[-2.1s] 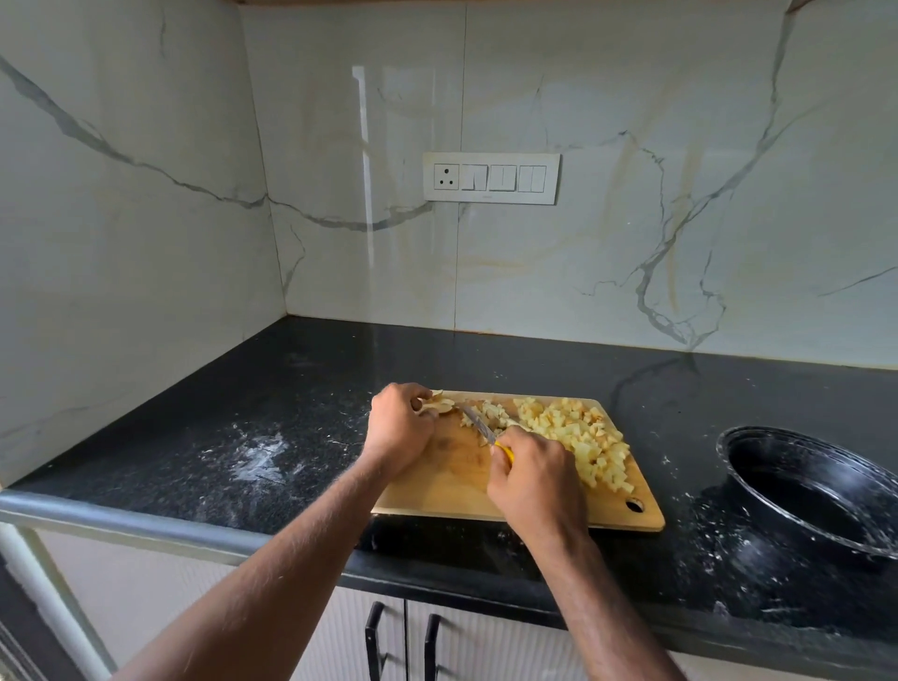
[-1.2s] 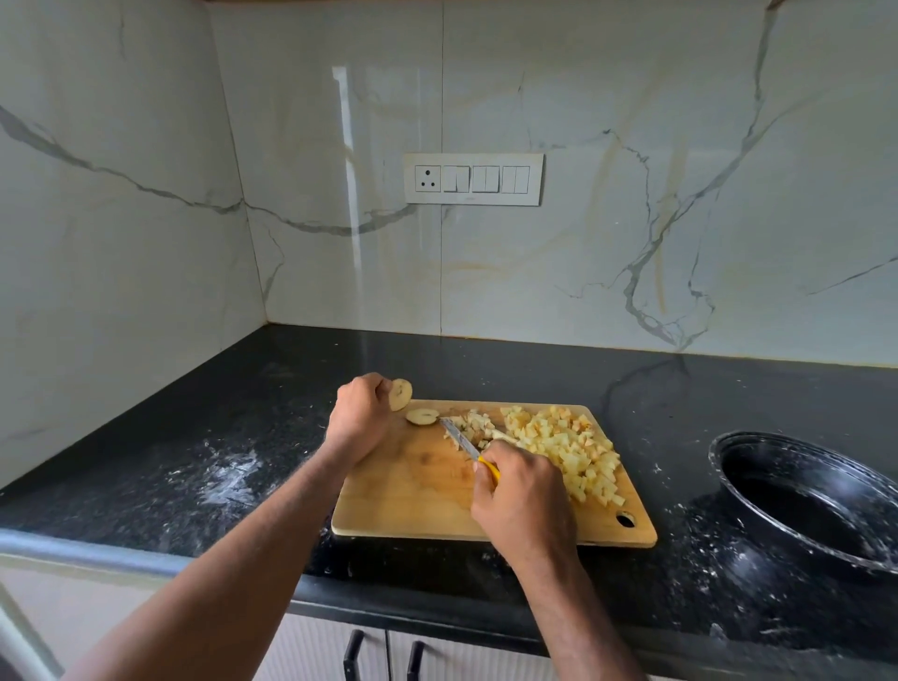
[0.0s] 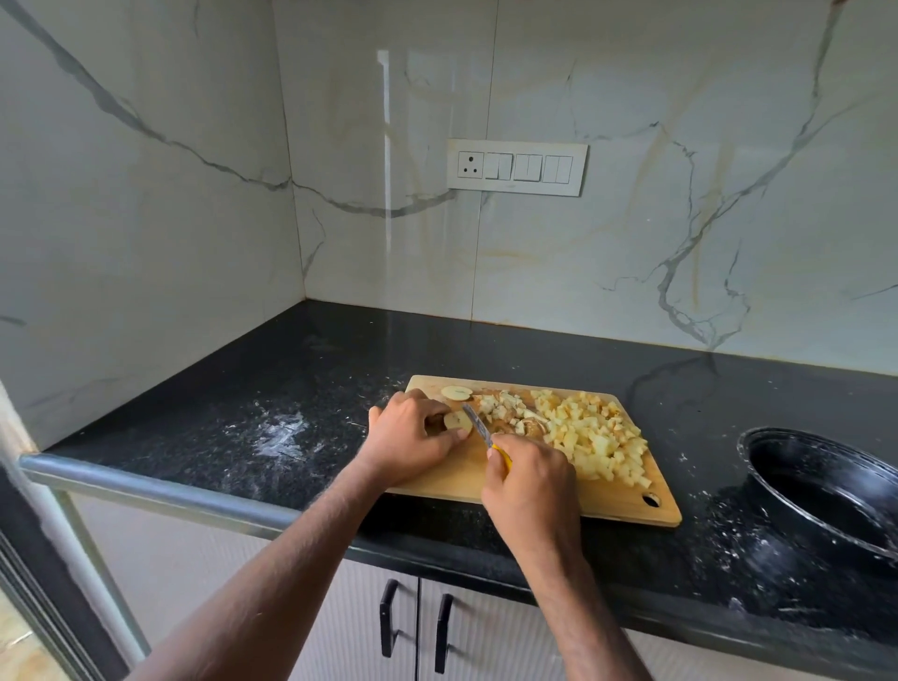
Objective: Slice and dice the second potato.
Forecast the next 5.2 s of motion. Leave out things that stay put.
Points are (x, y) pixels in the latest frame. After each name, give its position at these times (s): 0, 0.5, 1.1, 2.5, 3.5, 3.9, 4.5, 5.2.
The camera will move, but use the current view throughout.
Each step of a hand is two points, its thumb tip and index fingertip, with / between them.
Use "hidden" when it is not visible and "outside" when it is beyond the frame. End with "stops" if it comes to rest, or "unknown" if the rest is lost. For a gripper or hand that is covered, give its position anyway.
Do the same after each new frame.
small knife with yellow handle: (485, 435) (478, 435) (476, 435) (464, 429) (484, 445) (471, 441) (464, 438) (513, 438)
left hand: (465, 425)/(453, 404) (465, 424)/(455, 404) (463, 426)/(456, 402) (456, 426)/(448, 410) (449, 419)/(445, 405) (449, 418)/(448, 408) (454, 420)/(454, 411) (481, 413)/(442, 437)
right hand: (493, 451)/(489, 448) (488, 447)/(485, 449) (484, 446)/(481, 442) (475, 437)/(472, 436) (493, 467)/(493, 468) (477, 451)/(475, 453) (469, 453)/(466, 447) (523, 460)/(522, 457)

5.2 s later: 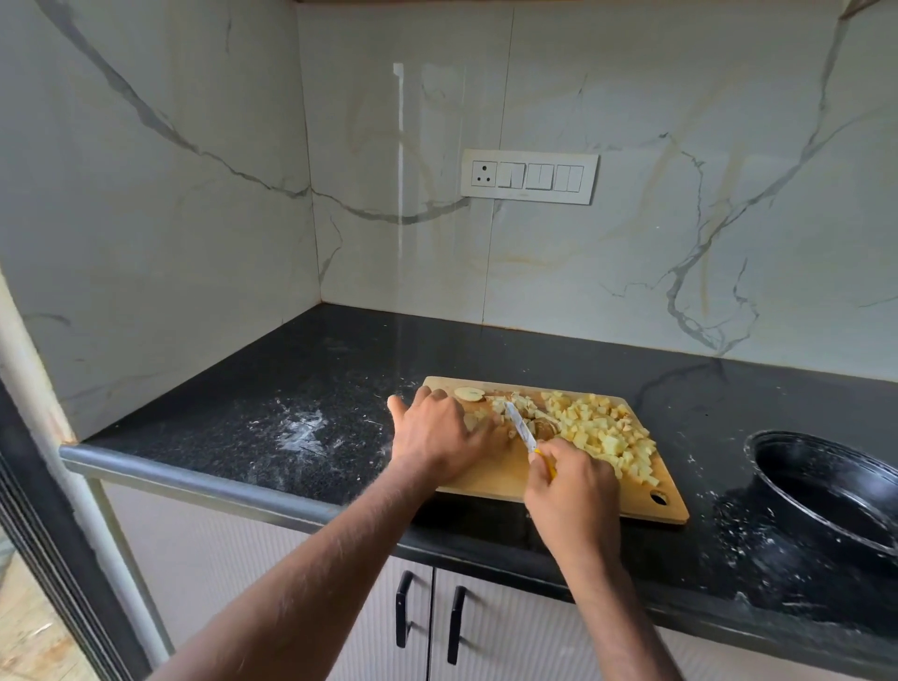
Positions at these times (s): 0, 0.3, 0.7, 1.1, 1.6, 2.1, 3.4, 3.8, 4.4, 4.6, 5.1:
small knife with yellow handle: (526, 435) (528, 436) (512, 437) (508, 438) (503, 437) (487, 426) (498, 436) (477, 424) (471, 424) (480, 436) (471, 425)
left hand: (495, 411)/(456, 435) (493, 420)/(463, 421) (470, 422)/(471, 404) (476, 420)/(451, 408) (474, 419)/(460, 412) (475, 417)/(463, 417) (468, 420)/(457, 414) (462, 419)/(455, 416) (458, 421)/(452, 425) (462, 419)/(455, 420) (448, 422)/(448, 424)
right hand: (536, 457)/(534, 454) (536, 454)/(534, 450) (517, 452)/(519, 449) (513, 457)/(516, 455) (507, 452)/(508, 451) (490, 441)/(492, 437) (505, 456)/(504, 450) (485, 435)/(485, 434) (482, 446)/(479, 439) (493, 462)/(489, 456) (480, 435)/(480, 434)

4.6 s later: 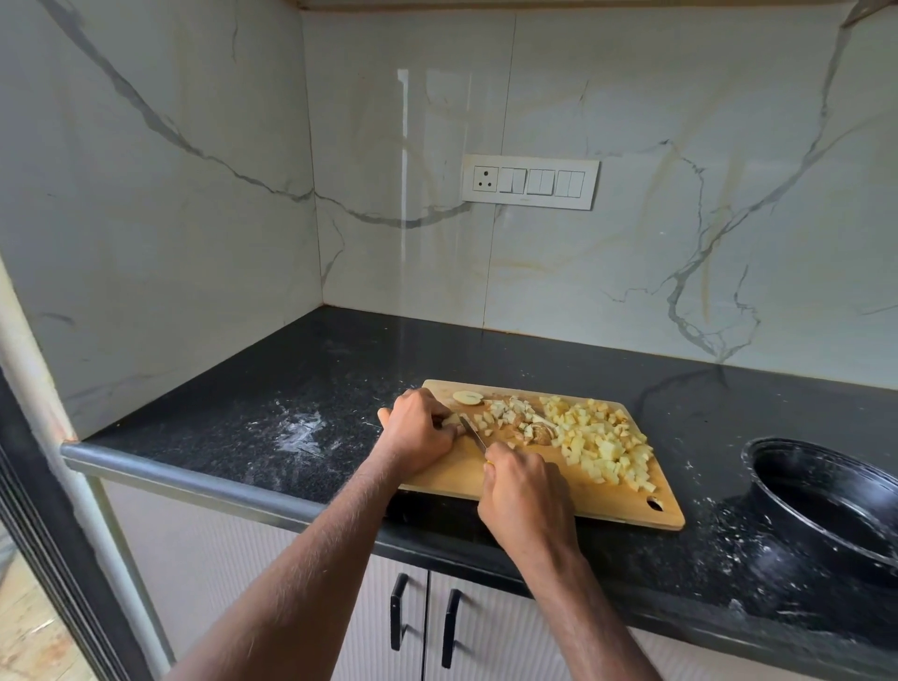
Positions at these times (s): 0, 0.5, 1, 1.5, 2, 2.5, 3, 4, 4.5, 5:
small knife with yellow handle: (477, 440) (468, 428) (460, 428) (474, 440) (458, 425) (459, 431) (472, 440) (506, 421) (505, 423) (495, 429)
round potato slice: (467, 397) (467, 397) (467, 397) (467, 397) (467, 397) (467, 397) (467, 397) (467, 397) (467, 391) (465, 430)
left hand: (460, 422)/(453, 423) (445, 426)/(446, 428) (445, 425)/(447, 427) (445, 426)/(452, 424) (442, 428)/(446, 428) (447, 428)/(449, 421) (449, 424)/(451, 420) (447, 398)/(449, 391) (476, 399)/(471, 387) (479, 438)/(472, 418)
right hand: (489, 466)/(486, 460) (476, 439)/(477, 438) (469, 443)/(466, 436) (482, 464)/(480, 455) (466, 439)/(466, 439) (464, 440)/(465, 438) (477, 459)/(477, 454) (510, 440)/(516, 429) (511, 433)/(515, 425) (501, 445)/(504, 441)

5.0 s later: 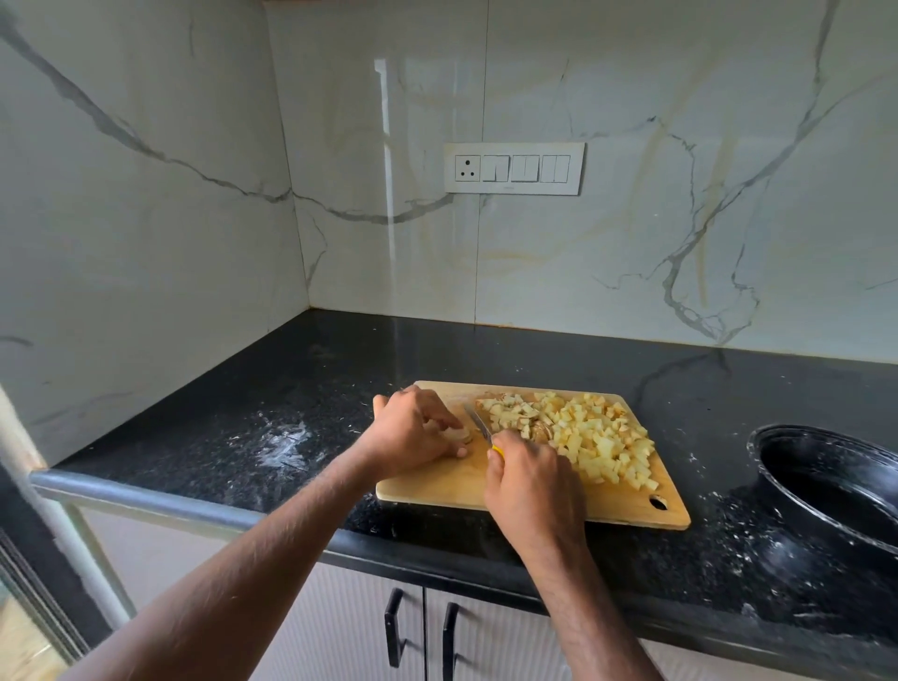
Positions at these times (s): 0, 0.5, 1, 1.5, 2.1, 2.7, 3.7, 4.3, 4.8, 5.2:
small knife with yellow handle: (485, 433) (480, 438) (472, 439) (471, 437) (478, 456) (479, 434) (476, 448) (481, 445) (467, 440) (470, 449)
round potato slice: (455, 434) (453, 427) (451, 428) (449, 428) (437, 420) (456, 430) stops
left hand: (470, 442)/(462, 420) (463, 423)/(451, 416) (459, 426)/(451, 417) (463, 426)/(452, 419) (438, 419)/(428, 429) (463, 431)/(454, 418) (463, 426)/(456, 419) (457, 430)/(449, 420) stops
right hand: (492, 449)/(495, 444) (486, 447)/(488, 442) (478, 453)/(479, 449) (479, 453)/(479, 451) (485, 479)/(486, 480) (485, 448)/(486, 446) (484, 468)/(481, 461) (489, 464)/(487, 467) (479, 448)/(477, 449) (476, 466)/(475, 462)

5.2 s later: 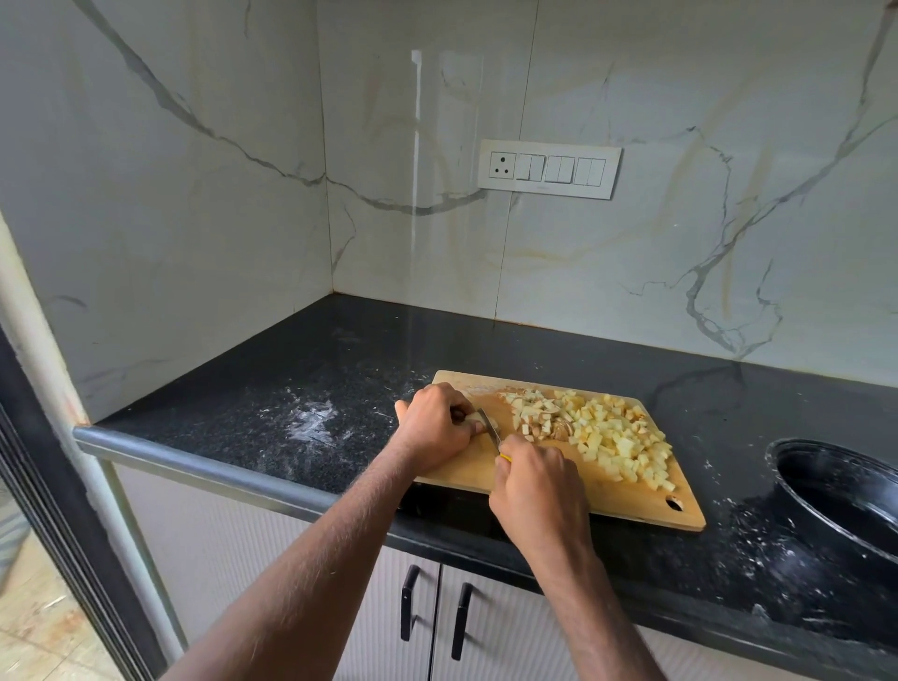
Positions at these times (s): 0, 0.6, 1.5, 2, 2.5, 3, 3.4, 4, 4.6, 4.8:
small knife with yellow handle: (495, 438) (507, 439) (483, 425) (508, 455) (496, 437) (499, 443) (508, 448) (515, 446) stops
left hand: (482, 417)/(472, 409) (478, 422)/(469, 414) (476, 419)/(473, 411) (477, 419)/(474, 412) (467, 421)/(471, 417) (465, 420)/(482, 400) (457, 418)/(491, 409) (483, 417)/(476, 404) (470, 420)/(484, 416) (467, 418)/(482, 414)
right hand: (500, 454)/(500, 451) (515, 457)/(512, 458) (493, 438)/(489, 429) (519, 471)/(518, 478) (506, 457)/(504, 466) (510, 460)/(508, 469) (517, 471)/(516, 476) stops

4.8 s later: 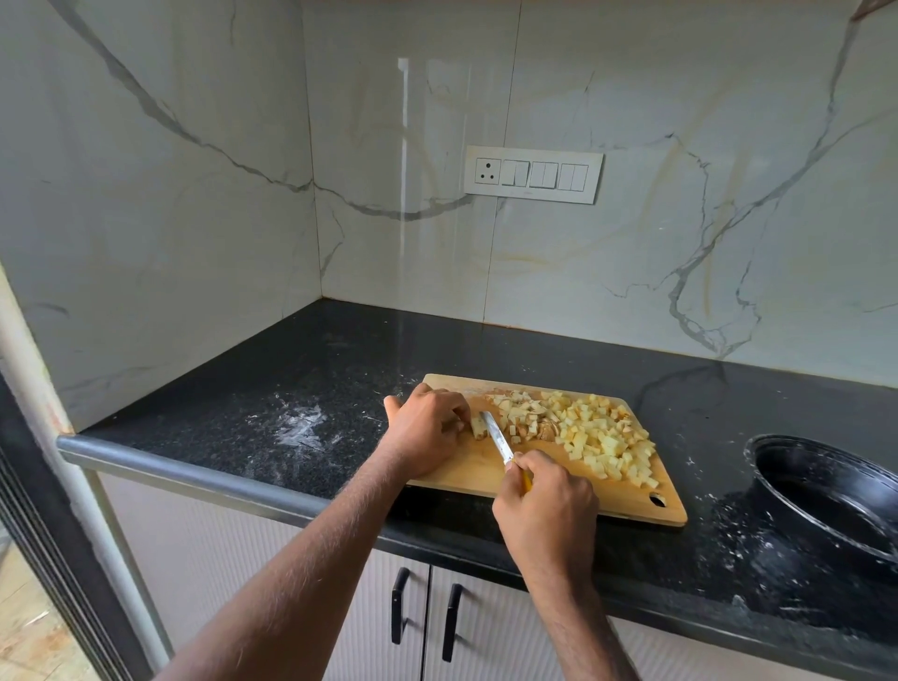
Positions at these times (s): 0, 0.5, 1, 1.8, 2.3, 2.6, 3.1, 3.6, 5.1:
small knife with yellow handle: (504, 447) (484, 440) (480, 441) (481, 451) (512, 448) (503, 446) (515, 447) (516, 442) (490, 425)
left hand: (455, 420)/(470, 416) (455, 428)/(460, 424) (463, 426)/(461, 421) (460, 421)/(475, 412) (467, 424)/(470, 406) (489, 430)/(473, 399) (497, 429)/(483, 411) (474, 436)/(491, 425) (451, 420)/(451, 403)
right hand: (508, 472)/(505, 475) (490, 466)/(491, 472) (487, 454)/(485, 460) (483, 463)/(483, 465) (518, 470)/(518, 478) (507, 467)/(507, 472) (517, 466)/(516, 468) (520, 468)/(521, 467) (491, 444)/(495, 444)

